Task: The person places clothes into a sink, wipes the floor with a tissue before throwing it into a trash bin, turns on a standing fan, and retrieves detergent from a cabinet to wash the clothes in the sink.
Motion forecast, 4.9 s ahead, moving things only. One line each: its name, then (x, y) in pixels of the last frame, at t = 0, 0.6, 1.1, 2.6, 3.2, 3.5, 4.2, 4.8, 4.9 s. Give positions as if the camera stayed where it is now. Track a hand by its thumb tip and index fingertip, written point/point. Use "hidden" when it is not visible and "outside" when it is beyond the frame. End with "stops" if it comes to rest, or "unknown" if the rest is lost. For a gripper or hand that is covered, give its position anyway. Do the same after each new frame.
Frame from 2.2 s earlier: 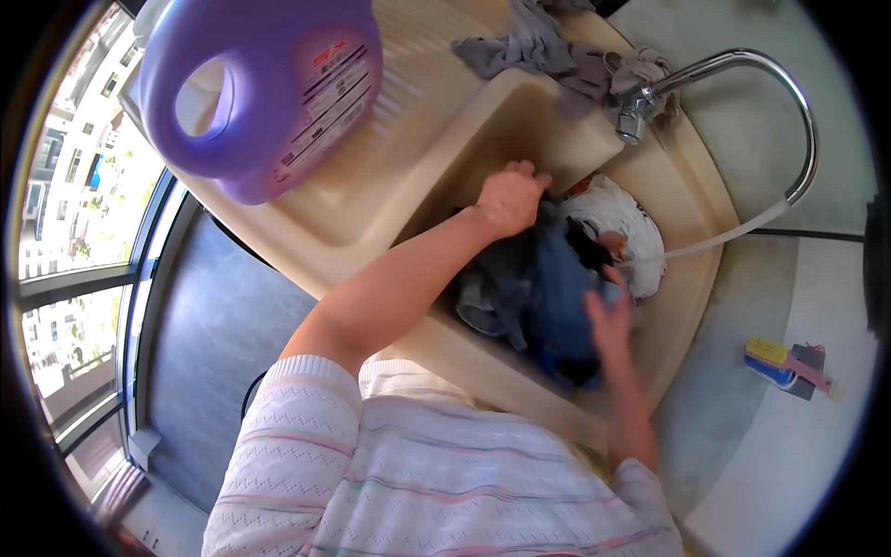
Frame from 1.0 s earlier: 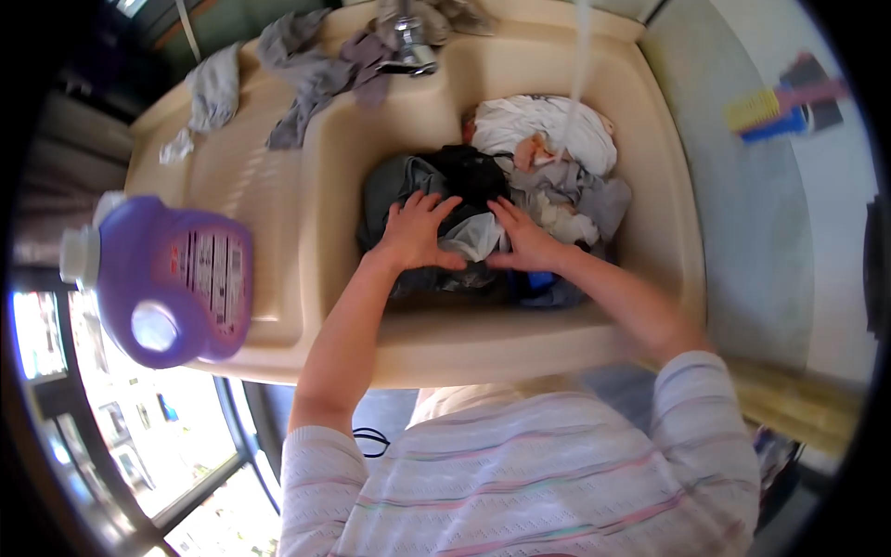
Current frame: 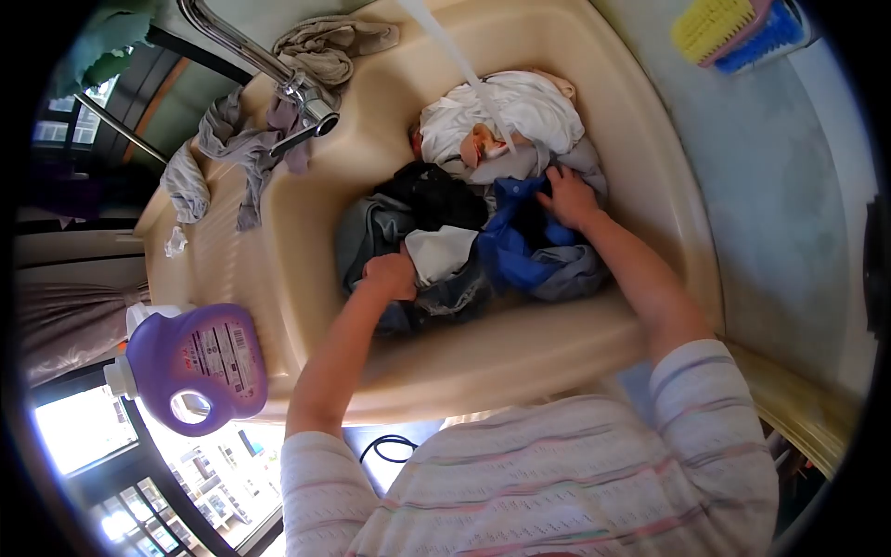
dark grey jeans with white pocket lining: (415, 265) (412, 277) (417, 294) (424, 274) stops
black garment: (434, 194) (425, 209) (403, 214) (396, 198) stops
left hand: (406, 288)/(398, 273) (457, 231)/(446, 232) (385, 205)/(372, 209) (426, 270)/(400, 238) (423, 266)/(399, 235) stops

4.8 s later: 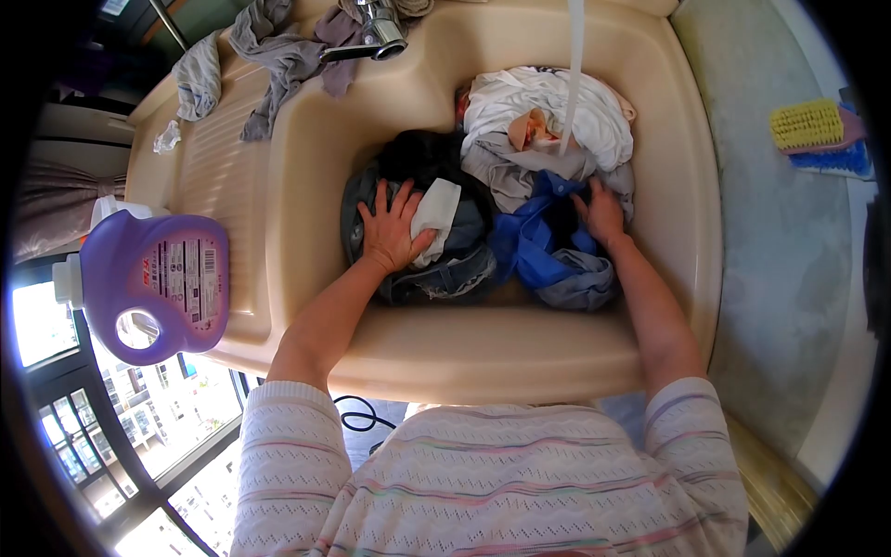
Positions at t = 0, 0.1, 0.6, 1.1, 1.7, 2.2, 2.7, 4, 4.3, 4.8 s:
white shirt with orange print: (547, 114) (547, 114) (547, 114) (547, 114) (547, 114) (547, 114) (547, 114) (534, 105) (521, 111) (536, 183)

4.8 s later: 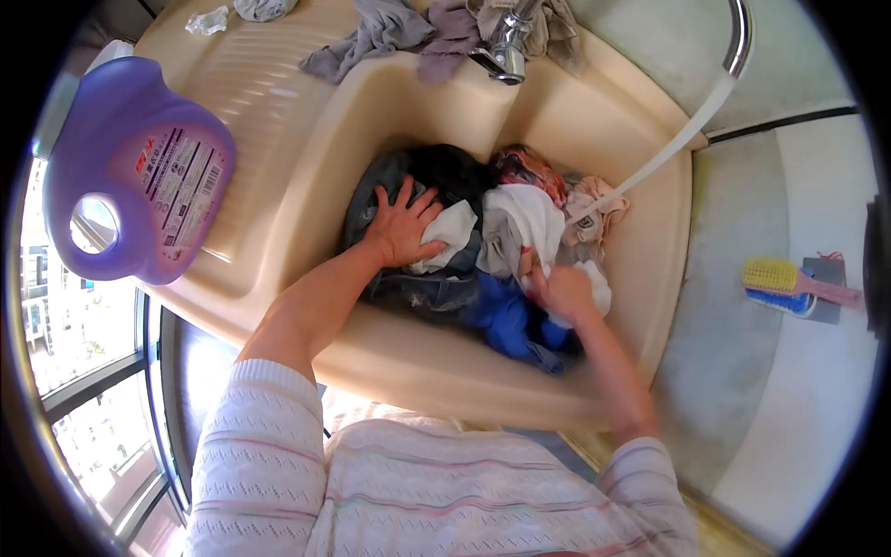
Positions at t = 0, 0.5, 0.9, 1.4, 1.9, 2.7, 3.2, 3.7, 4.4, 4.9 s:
dark grey jeans with white pocket lining: (420, 251) (420, 251) (420, 251) (420, 251) (420, 251) (398, 255) (405, 256) (407, 259) (406, 256) (404, 244)
white shirt with orange print: (543, 240) (547, 215) (547, 214) (547, 212) (547, 213) (548, 227) (548, 227) (548, 227) (548, 227) (559, 215)
right hand: (536, 267)/(551, 278) (547, 202)/(560, 203) (550, 204)/(563, 213) (553, 203)/(565, 215) (555, 205)/(567, 217) (433, 251)/(436, 224) (415, 232)/(429, 203) (458, 288)/(457, 262) (411, 243)/(419, 222) (545, 216)/(545, 192)

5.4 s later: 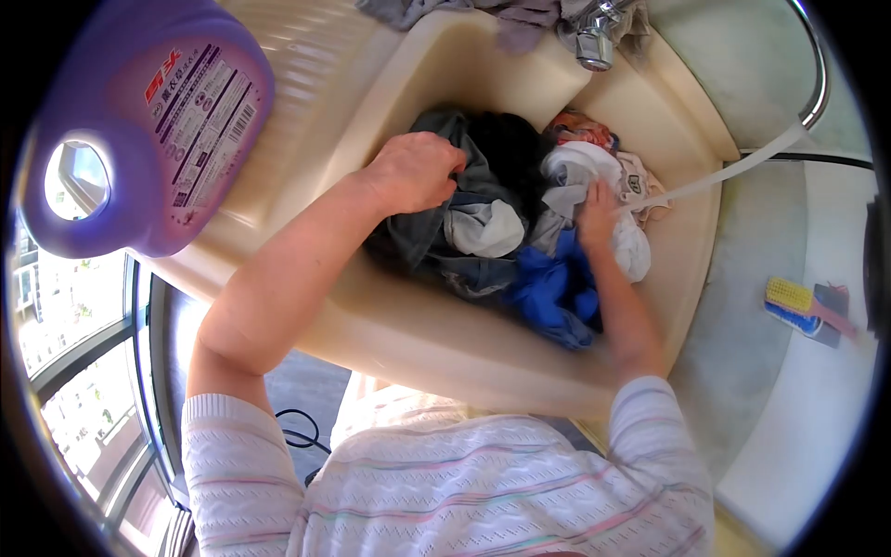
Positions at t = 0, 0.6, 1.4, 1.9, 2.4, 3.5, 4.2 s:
right hand: (588, 203)/(592, 176) (579, 209)/(587, 182) (579, 208)/(587, 182) (579, 206)/(586, 181) (578, 208)/(587, 183) (531, 181)/(540, 148) (448, 158)/(448, 134)

